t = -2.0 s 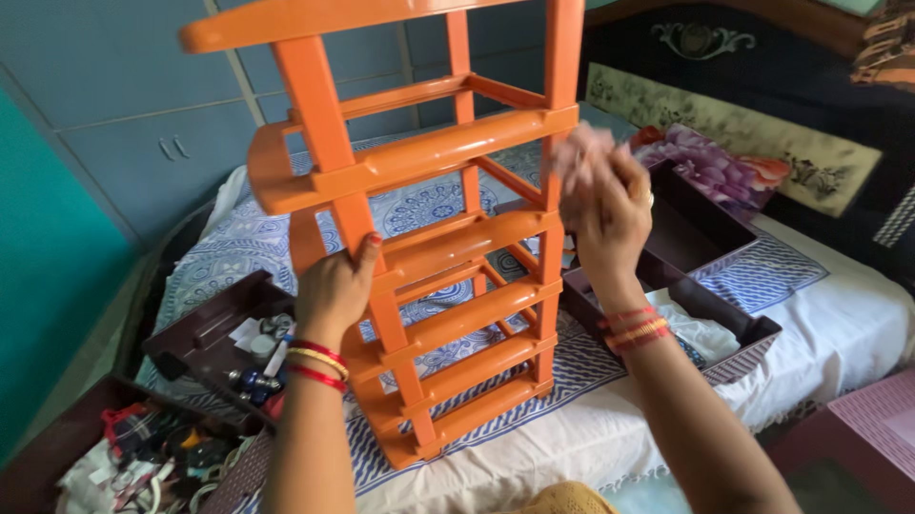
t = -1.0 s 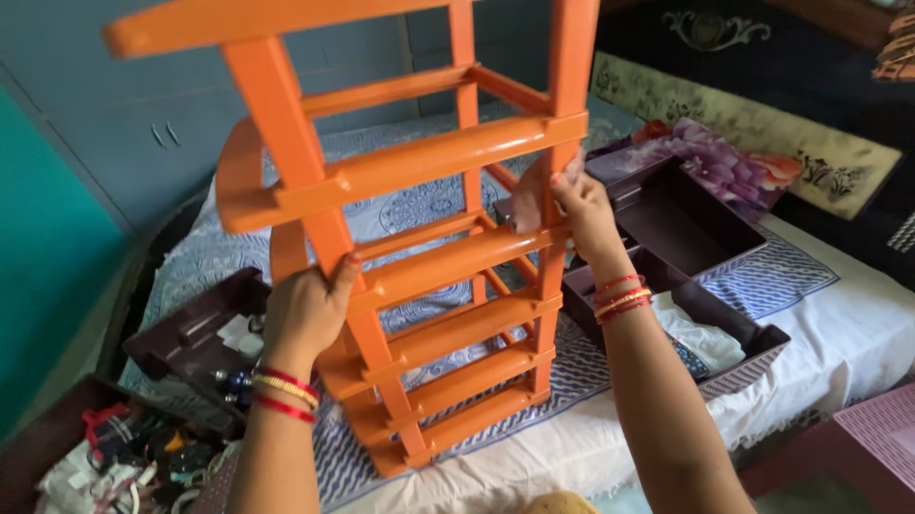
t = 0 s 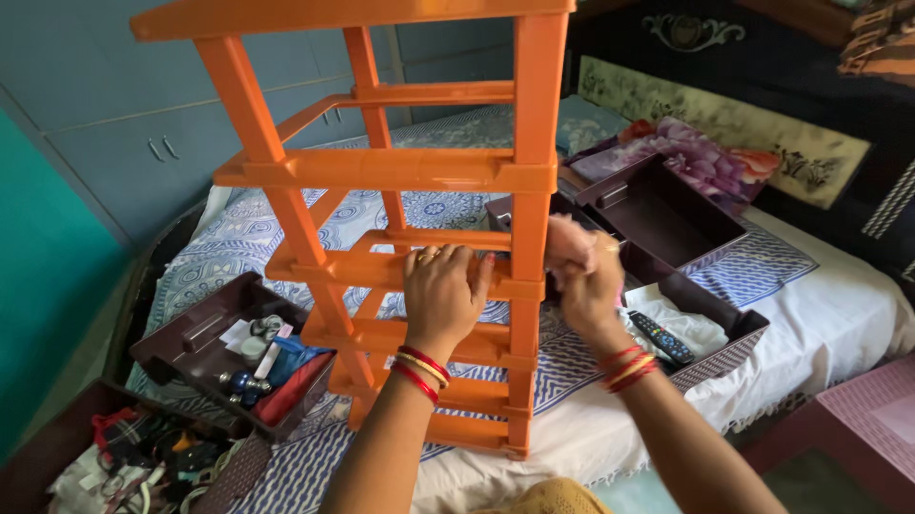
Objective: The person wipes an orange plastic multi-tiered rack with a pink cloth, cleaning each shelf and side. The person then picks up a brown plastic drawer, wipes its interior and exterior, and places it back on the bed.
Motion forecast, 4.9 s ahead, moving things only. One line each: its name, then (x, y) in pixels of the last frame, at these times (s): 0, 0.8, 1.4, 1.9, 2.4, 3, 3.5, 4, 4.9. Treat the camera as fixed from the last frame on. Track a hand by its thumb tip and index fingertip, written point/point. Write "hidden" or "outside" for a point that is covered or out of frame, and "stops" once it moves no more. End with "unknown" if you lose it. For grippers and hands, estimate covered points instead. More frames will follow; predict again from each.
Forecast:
orange plastic multi-tiered rack: (415, 236) (405, 227) (414, 230) (419, 225) (418, 235) (437, 232) (434, 239) (443, 230) (429, 239)
pink cloth: (569, 246) (554, 272) (545, 287) (539, 257) (536, 307) (539, 359) (542, 393) (544, 399) (547, 410)
left hand: (487, 254)/(467, 268) (471, 253)/(464, 263) (463, 251)/(461, 258) (465, 247)/(463, 255) (462, 249)/(459, 258) (468, 250)/(467, 256) (464, 248)/(463, 257) stops
right hand: (587, 250)/(579, 240) (529, 179)/(515, 174) (561, 279)/(557, 271) (529, 248)/(526, 236) (531, 309)/(533, 290) (526, 308)/(531, 286) (544, 395)/(547, 406) (530, 356)/(524, 346) (550, 406)/(541, 399)

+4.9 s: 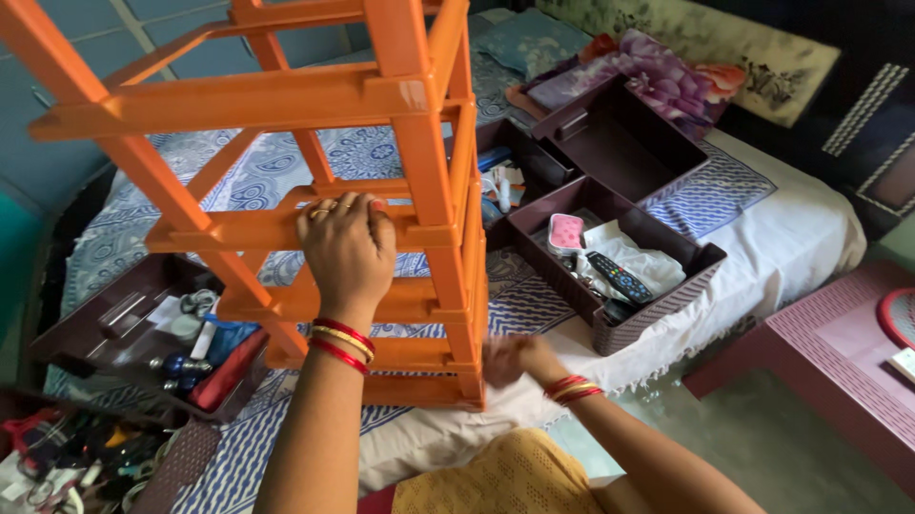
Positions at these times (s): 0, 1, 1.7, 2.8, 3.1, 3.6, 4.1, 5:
orange plastic multi-tiered rack: (336, 200) (327, 204) (323, 205) (342, 193) (369, 183) (330, 182) stops
pink cloth: (500, 361) hidden (490, 328) hidden hidden (418, 248) (488, 184) (441, 229)
left hand: (375, 205)/(379, 213) (377, 207)/(378, 215) (380, 205)/(378, 223) (474, 220)/(455, 219) (434, 216)/(424, 216) (226, 207)/(228, 203) (227, 226)/(222, 211) (218, 231)/(224, 221)
right hand: (503, 357)/(495, 351) (461, 260)/(465, 245) (500, 330)/(480, 317) (481, 211)/(468, 188) (487, 233)/(474, 216) (420, 279)/(419, 247) (509, 182)/(490, 190) (465, 218)/(454, 215)

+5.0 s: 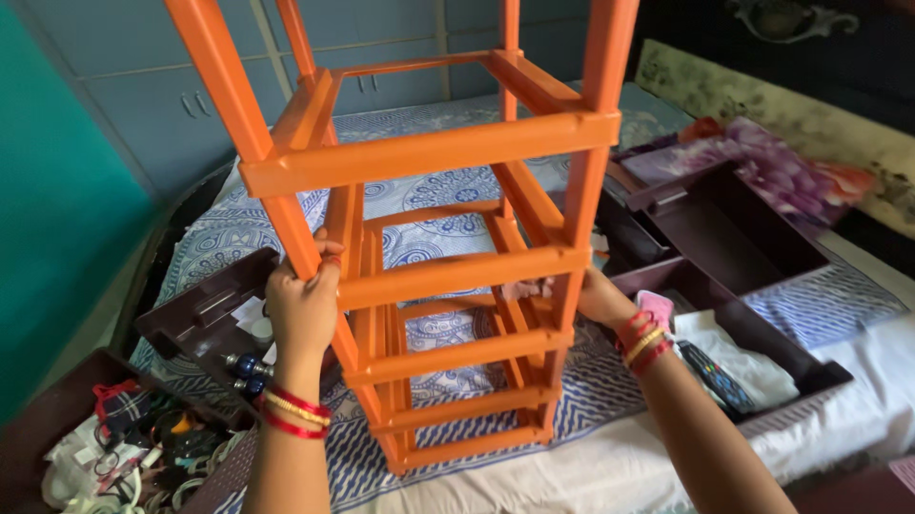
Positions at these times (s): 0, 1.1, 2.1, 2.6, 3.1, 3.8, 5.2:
pink cloth: (526, 290) (557, 295) (502, 229) (448, 293) (436, 300) (417, 313) (487, 250)
right hand: (553, 283)/(542, 278) (580, 283)/(566, 292) (493, 234)/(506, 234) (450, 281)/(446, 283) (380, 297)/(379, 293) (408, 311)/(416, 315) (511, 264)/(496, 244)

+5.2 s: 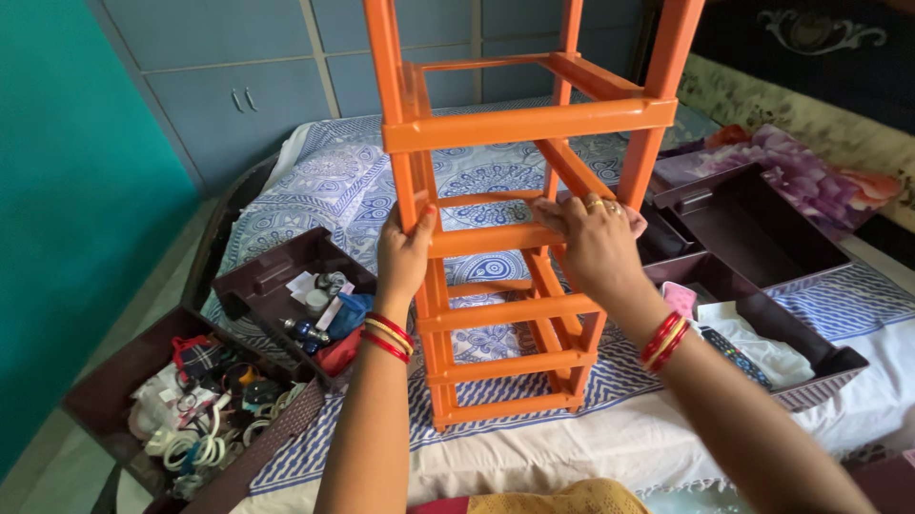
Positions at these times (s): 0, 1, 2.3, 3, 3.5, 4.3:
pink cloth: (552, 216) (551, 223) (392, 169) (536, 136) (557, 131) (571, 212)
left hand: (430, 209)/(426, 200) (440, 218)/(432, 201) (424, 235)/(405, 197) (429, 232)/(406, 203) (429, 238)/(411, 206) (429, 226)/(423, 208)
right hand: (573, 228)/(560, 211) (585, 226)/(573, 215) (434, 195)/(427, 185) (525, 158)/(530, 140) (550, 176)/(544, 165) (576, 223)/(554, 206)

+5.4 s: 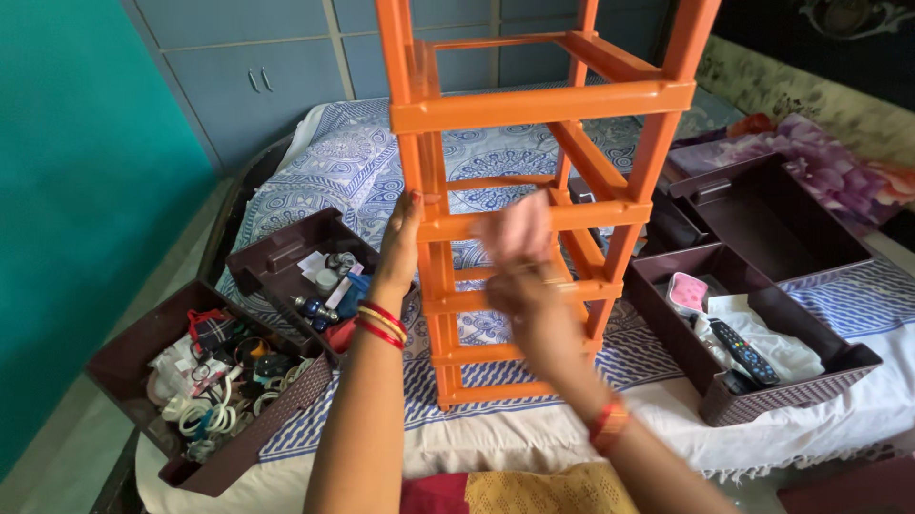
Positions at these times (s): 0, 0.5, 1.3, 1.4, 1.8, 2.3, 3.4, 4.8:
pink cloth: (518, 233) (537, 284) (554, 318) (547, 330) (528, 354) (529, 373) (544, 344) (437, 115)
left hand: (413, 197)/(435, 197) (419, 199)/(435, 201) (529, 342)/(510, 320) (518, 328)/(518, 317) (518, 311)/(510, 312) (504, 316)/(513, 315) (540, 313)/(520, 302) (434, 192)/(416, 175)
right hand: (507, 302)/(496, 276) (546, 311)/(526, 290) (601, 322)/(573, 305) (593, 330)/(564, 317) (581, 347)/(545, 326) (574, 345)/(559, 334) (581, 351)/(592, 319) (480, 130)/(463, 87)

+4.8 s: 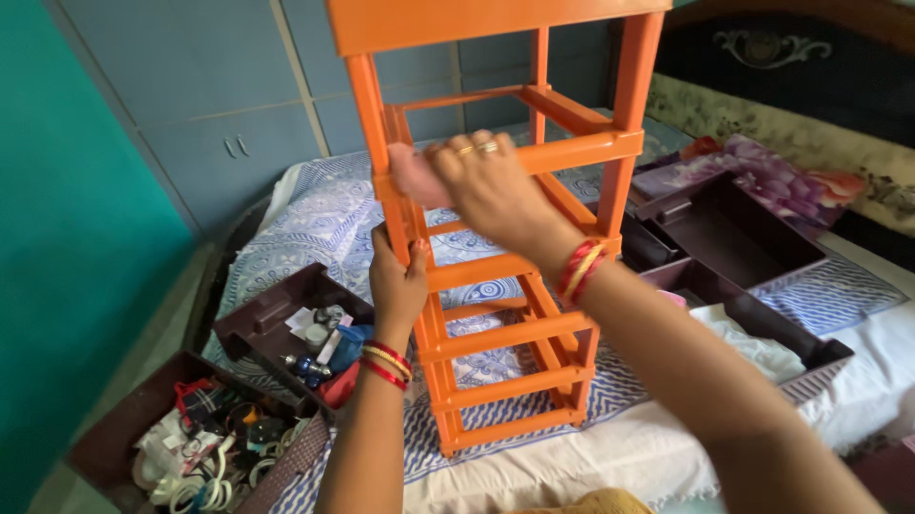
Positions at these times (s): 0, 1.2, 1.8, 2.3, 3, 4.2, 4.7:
pink cloth: (417, 174) (559, 163) (521, 263) (482, 277) (663, 153) (639, 201) (561, 131)
left hand: (420, 242)/(401, 227) (422, 244)/(402, 225) (399, 238)/(409, 229) (406, 239)/(417, 245) (593, 220)/(558, 197) (597, 274)/(556, 223) (586, 269)/(555, 253)
right hand: (457, 184)/(438, 148) (592, 173)/(567, 127) (543, 286)/(534, 240) (521, 289)/(486, 251) (648, 190)/(666, 149) (649, 206)/(636, 206) (599, 122)/(575, 118)

